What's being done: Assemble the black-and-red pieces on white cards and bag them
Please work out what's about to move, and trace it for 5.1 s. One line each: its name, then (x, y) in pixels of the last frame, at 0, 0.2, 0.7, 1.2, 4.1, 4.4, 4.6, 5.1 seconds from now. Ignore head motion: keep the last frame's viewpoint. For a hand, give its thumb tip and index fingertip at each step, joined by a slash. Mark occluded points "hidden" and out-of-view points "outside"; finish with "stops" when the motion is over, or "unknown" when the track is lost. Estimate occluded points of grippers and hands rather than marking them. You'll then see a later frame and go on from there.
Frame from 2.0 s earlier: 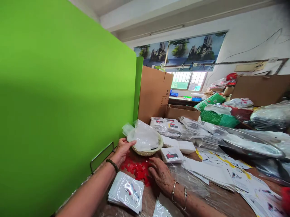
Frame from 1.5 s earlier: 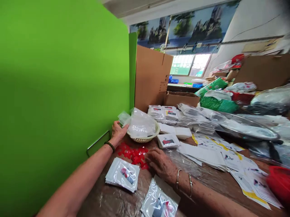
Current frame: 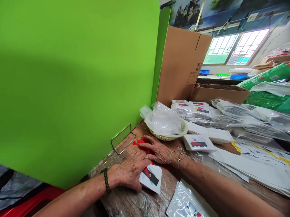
bunch of small red pieces: (143, 145) (142, 145) (152, 152) (162, 150) (171, 157) (171, 157) (168, 156) (159, 153)
left hand: (142, 187)/(153, 171) (140, 188)/(151, 171) (140, 187)/(154, 171) (138, 184)/(152, 169) (137, 187)/(154, 169) (138, 184)/(153, 168) (137, 184)/(153, 168) (136, 182)/(153, 166)
right hand: (145, 157)/(140, 144) (139, 153)/(134, 145) (150, 161)/(145, 146) (152, 150)/(154, 151) unknown

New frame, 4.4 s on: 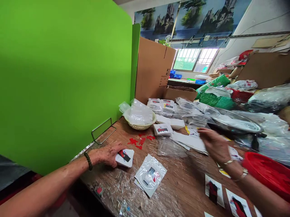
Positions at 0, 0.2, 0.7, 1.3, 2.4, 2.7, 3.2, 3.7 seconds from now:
bunch of small red pieces: (141, 141) (139, 141) (133, 141) (138, 140) (145, 148) (147, 150) (150, 152) (150, 147)
left hand: (114, 165)/(128, 152) (114, 165)/(127, 152) (113, 164)/(127, 151) (113, 164)/(126, 153) (115, 162)/(127, 151) (114, 163)/(127, 151) (116, 171)/(128, 147) (149, 151)/(147, 151)
right hand: (196, 133)/(190, 133) (149, 143)/(147, 136) (129, 144)/(133, 133) (159, 134)/(157, 131) (136, 144)/(133, 144) (147, 146)/(143, 147) (153, 149)/(149, 150) (156, 145)/(153, 145)

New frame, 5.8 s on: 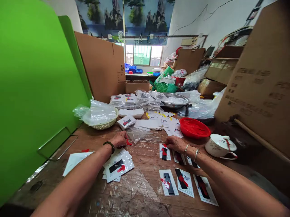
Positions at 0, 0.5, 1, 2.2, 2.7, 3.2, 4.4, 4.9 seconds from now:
stack of bagged white cards: (77, 163) (77, 163) (77, 163) (77, 163) (75, 179) (70, 181) (73, 171) (82, 170)
bunch of small red pieces: (128, 143) (129, 142) (126, 145) (123, 146) hidden hidden hidden hidden
left hand: (124, 146)/(127, 140) (128, 146)/(126, 144) (121, 148)/(121, 147) (104, 154)/(107, 150) (80, 186)/(94, 160) (73, 193)/(89, 165) (78, 184)/(91, 162) (81, 182)/(91, 160)
right hand: (170, 147)/(168, 147) (169, 147)/(169, 147) (147, 140)/(147, 139) (125, 150)/(125, 148) unknown

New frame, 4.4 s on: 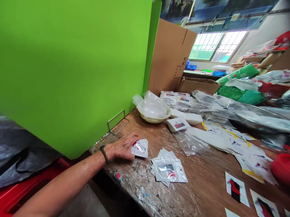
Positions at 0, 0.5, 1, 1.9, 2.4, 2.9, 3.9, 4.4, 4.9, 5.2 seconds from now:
stack of bagged white cards: (140, 148) (143, 149) (142, 135) (141, 129) stops
white plastic pouch: hidden hidden hidden hidden hidden (201, 131) outside outside (215, 206) (218, 204)
left hand: (132, 157)/(142, 144) (133, 156)/(141, 141) (134, 140)/(141, 130) (136, 138)/(140, 121) (137, 139)/(140, 123) (138, 135)/(140, 120) outside outside/(220, 216) outside outside

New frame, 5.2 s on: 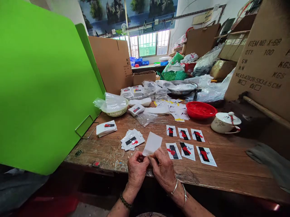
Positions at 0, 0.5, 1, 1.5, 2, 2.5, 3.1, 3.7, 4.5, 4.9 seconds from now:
white plastic pouch: (152, 145) (153, 127) (153, 132) (149, 136) (143, 150) (160, 150) stops
left hand: (149, 157)/(146, 159) (153, 134)/(149, 129) (146, 144)/(145, 149) (155, 148)/(152, 152) (148, 143)/(148, 142) (166, 145)/(168, 147) (166, 146)/(168, 147) (168, 146)/(168, 147) stops
right hand: (152, 156)/(152, 161) (157, 133)/(155, 136) (153, 142)/(151, 146) (157, 136)/(152, 133) (157, 154)/(154, 142) (177, 142)/(176, 141) (177, 140)/(176, 140) (172, 139)/(174, 136) (176, 140)/(175, 142) (173, 141)/(171, 140)

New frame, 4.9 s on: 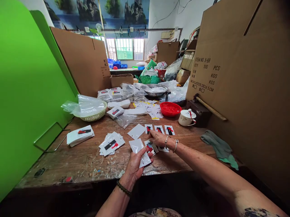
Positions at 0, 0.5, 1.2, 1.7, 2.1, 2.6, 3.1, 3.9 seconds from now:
white plastic pouch: (140, 153) (134, 152) (129, 152) (130, 151) (129, 149) (129, 153) (127, 152) (127, 149)
white card with black-and-red piece: (151, 146) (150, 142) (139, 169) (138, 165) (135, 160) (132, 157) (127, 156) (128, 149)
left hand: (147, 147)/(147, 147) (138, 145)/(140, 145) (127, 140)/(133, 142) (129, 140)/(133, 140) (130, 142)/(132, 142) (125, 142)/(128, 143) (121, 142)/(125, 142) (125, 142)/(130, 140)
right hand: (151, 141)/(150, 139) (150, 145)/(149, 137) (137, 166)/(141, 157) (139, 163)/(140, 151) (137, 158)/(141, 149) (135, 157)/(141, 147) (133, 159)/(139, 151) (131, 151)/(133, 152)

